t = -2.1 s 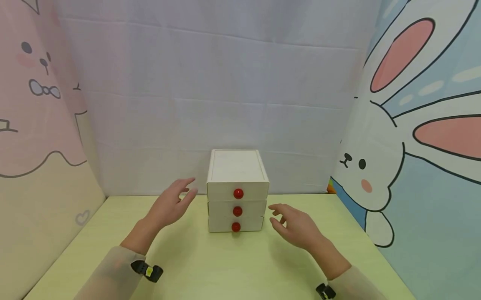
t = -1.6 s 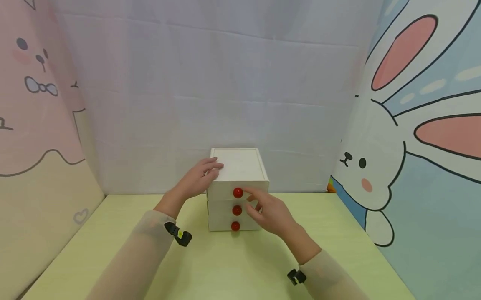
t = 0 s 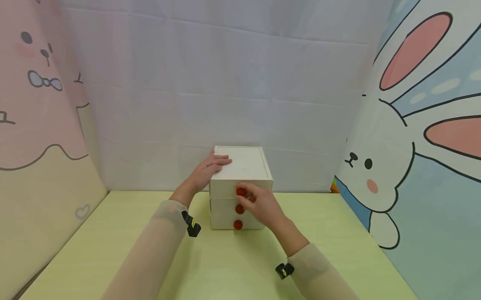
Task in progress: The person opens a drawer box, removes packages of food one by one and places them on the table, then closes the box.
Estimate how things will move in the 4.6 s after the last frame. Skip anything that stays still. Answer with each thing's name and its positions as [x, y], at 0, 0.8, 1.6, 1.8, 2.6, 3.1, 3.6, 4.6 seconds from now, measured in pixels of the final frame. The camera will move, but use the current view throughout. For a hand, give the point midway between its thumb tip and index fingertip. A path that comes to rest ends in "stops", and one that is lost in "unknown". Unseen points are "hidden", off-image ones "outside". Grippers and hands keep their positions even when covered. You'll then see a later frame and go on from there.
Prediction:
white drawer with red knob: [241, 189] [241, 190] [241, 193] [241, 193] [241, 196] [241, 197] [241, 199] [242, 203]
right hand: [235, 194] [235, 197] [234, 202] [234, 203] [234, 207] [234, 208] [235, 211] [236, 216]

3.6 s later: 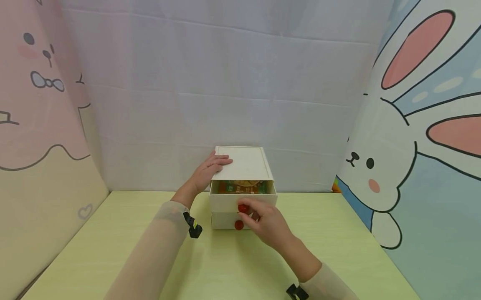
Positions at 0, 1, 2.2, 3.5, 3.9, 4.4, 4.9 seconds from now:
white drawer with red knob: [243, 198] [243, 203] [244, 207] [245, 213] [245, 216] [245, 219] [246, 221]
right hand: [236, 211] [237, 216] [237, 222] [240, 231] [240, 234] [240, 238] [240, 241]

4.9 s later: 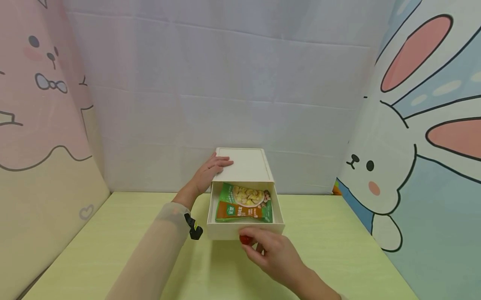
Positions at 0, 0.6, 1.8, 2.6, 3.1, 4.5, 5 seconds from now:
green and orange food packet: [244, 203] [244, 203] [244, 203] [240, 205] [238, 200] [286, 162] [300, 173]
right hand: [240, 242] [241, 244] [248, 199] [248, 220] [249, 210] [299, 170] [310, 178]

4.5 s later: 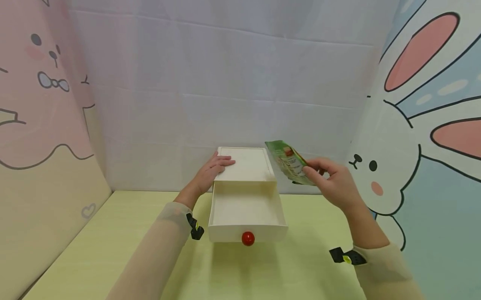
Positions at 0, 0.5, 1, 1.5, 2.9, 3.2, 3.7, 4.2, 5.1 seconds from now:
green and orange food packet: [290, 163] [304, 173] [304, 193] [297, 205] [301, 204] stops
right hand: [302, 170] [312, 178] [308, 196] [303, 209] [312, 207] [312, 205] [301, 196] [289, 191] [264, 209]

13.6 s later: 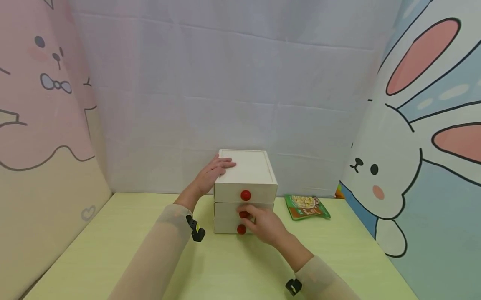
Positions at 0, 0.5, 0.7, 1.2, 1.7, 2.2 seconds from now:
white drawer with red knob: [242, 211] [243, 213] [243, 215] [243, 218] [243, 220] [244, 222]
right hand: [239, 217] [239, 220] [238, 224] [239, 228] [240, 231] [240, 234]

